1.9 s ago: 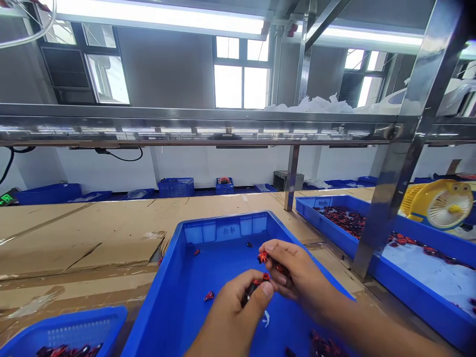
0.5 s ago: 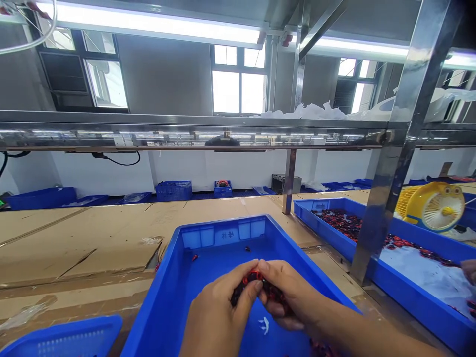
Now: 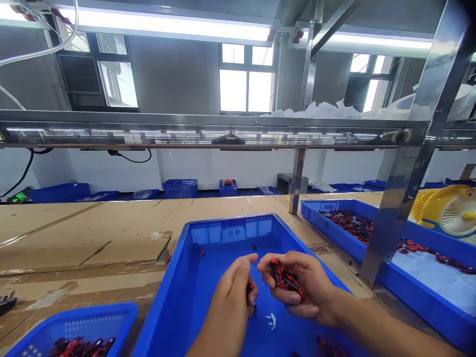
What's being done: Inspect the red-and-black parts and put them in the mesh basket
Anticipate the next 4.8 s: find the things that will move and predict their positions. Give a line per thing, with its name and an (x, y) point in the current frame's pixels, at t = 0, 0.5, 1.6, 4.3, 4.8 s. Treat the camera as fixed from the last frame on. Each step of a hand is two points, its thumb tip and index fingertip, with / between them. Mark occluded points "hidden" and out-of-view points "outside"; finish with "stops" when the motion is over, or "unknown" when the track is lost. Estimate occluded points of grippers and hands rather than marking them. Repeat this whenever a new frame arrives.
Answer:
handful of red-and-black parts: (286, 279) (277, 285) (289, 279) hidden hidden
handful of red-and-black parts: (251, 292) (247, 291) (243, 285) hidden hidden
left hand: (248, 256)/(258, 259) (246, 259)/(251, 275) (217, 248)/(248, 270) unknown
right hand: (275, 258)/(264, 270) (255, 287)/(251, 280) (274, 264)/(275, 273) outside (232, 258)/(225, 317)

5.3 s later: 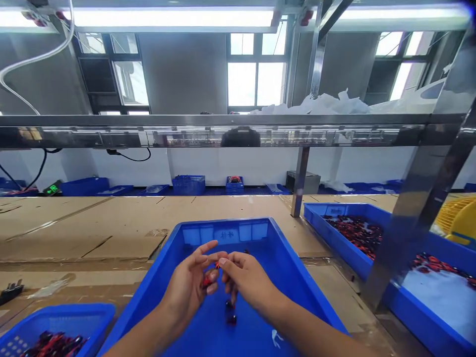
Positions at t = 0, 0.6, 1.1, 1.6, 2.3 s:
handful of red-and-black parts: (207, 280) (210, 270) (213, 263) (216, 274) (219, 280)
red-and-black part: (218, 265) (244, 262) (243, 259) (236, 273) (233, 281)
left hand: (212, 262)/(216, 245) (217, 276)/(216, 252) (210, 254)/(214, 245) (218, 275)/(220, 249) (223, 284)/(225, 259)
right hand: (218, 257)/(222, 271) (245, 260)/(234, 253) (237, 265)/(229, 260) (232, 281)/(237, 274) (233, 284)/(233, 283)

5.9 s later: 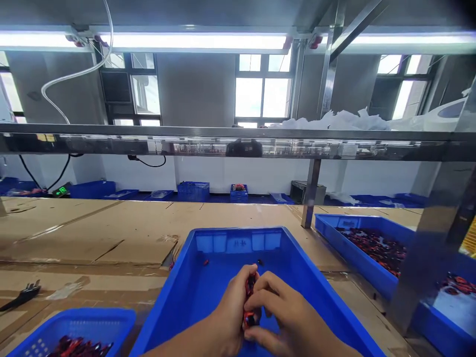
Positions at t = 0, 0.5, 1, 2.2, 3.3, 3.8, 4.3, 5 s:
handful of red-and-black parts: (250, 300) (254, 294) (259, 296) (254, 292) (252, 299) (254, 296) (253, 289) (255, 296)
handful of red-and-black parts: hidden (268, 292) (285, 303) (299, 261) (290, 263) (296, 267) (294, 302) (292, 302)
left hand: (258, 265)/(257, 291) (259, 256)/(266, 288) (267, 303)/(265, 311) (258, 255)/(271, 287) (265, 262)/(272, 270) (302, 337)/(283, 299) (286, 298)/(278, 288) (253, 255)/(265, 261)
right hand: (253, 333)/(246, 314) (262, 301)/(269, 295) (271, 313)/(281, 295) (302, 249)/(290, 249) (289, 253)/(285, 266) (292, 252)/(290, 269) (274, 266)/(275, 289) (255, 313)/(255, 290)

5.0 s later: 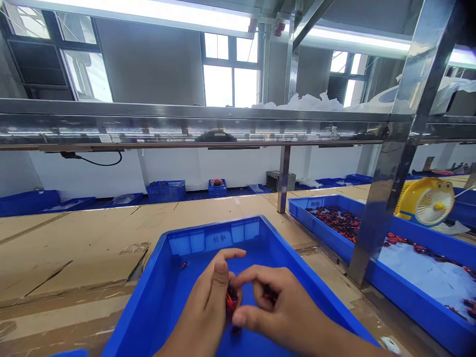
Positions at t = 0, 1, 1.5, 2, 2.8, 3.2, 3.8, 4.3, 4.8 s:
handful of red-and-black parts: (231, 297) (231, 298) (240, 305) (236, 303) (225, 295) (234, 312) (228, 311) (230, 314) (228, 316)
handful of red-and-black parts: (270, 294) (277, 279) (273, 275) (268, 312) (284, 278) hidden hidden hidden (264, 314)
left hand: (226, 254)/(241, 255) (240, 255)/(248, 288) (269, 330)/(260, 307) (222, 299)/(239, 316) (234, 272)/(238, 259) (245, 278)/(252, 274) (233, 254)/(243, 297) (229, 251)/(240, 291) (199, 265)/(245, 293)
right hand: (232, 317)/(232, 290) (247, 278)/(251, 271) (264, 272)/(248, 267) (234, 334)/(229, 289) (263, 244)/(267, 264) (241, 331)/(242, 321) (240, 320)/(231, 306) outside/(231, 311) (237, 348)/(230, 305)

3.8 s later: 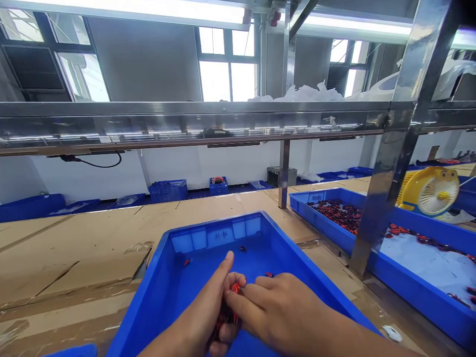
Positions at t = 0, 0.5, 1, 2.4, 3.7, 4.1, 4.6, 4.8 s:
handful of red-and-black parts: (229, 305) (231, 308) (227, 310) (227, 312) (222, 295) (221, 304) (213, 344) hidden
handful of red-and-black parts: hidden hidden (264, 307) (263, 313) (279, 259) (277, 274) (273, 284) (274, 287)
left hand: (232, 250)/(244, 292) (228, 247)/(241, 285) (197, 261)/(244, 287) (193, 285)/(237, 279) (236, 262)/(226, 278) (236, 285)/(252, 277) outside/(232, 270) unknown
right hand: (241, 313)/(232, 300) outside/(232, 305) (238, 340)/(231, 300) (239, 337)/(229, 305) (270, 233)/(263, 246) (258, 253)/(255, 264) (252, 265)/(248, 274) (251, 267)/(249, 277)

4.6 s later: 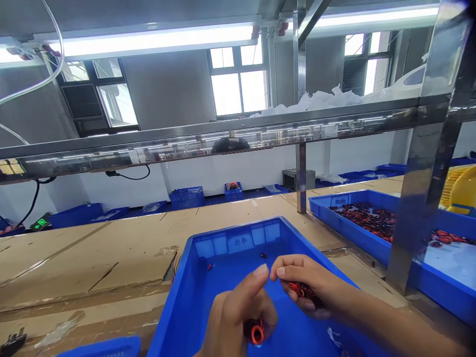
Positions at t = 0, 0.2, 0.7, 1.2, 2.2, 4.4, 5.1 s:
handful of red-and-black parts: (300, 291) (302, 294) (295, 298) (292, 305) (286, 311) hidden hidden
right hand: (277, 270)/(273, 279) (276, 272)/(275, 282) (273, 280)/(273, 289) (270, 289)/(272, 298) (267, 296)/(276, 316) unknown

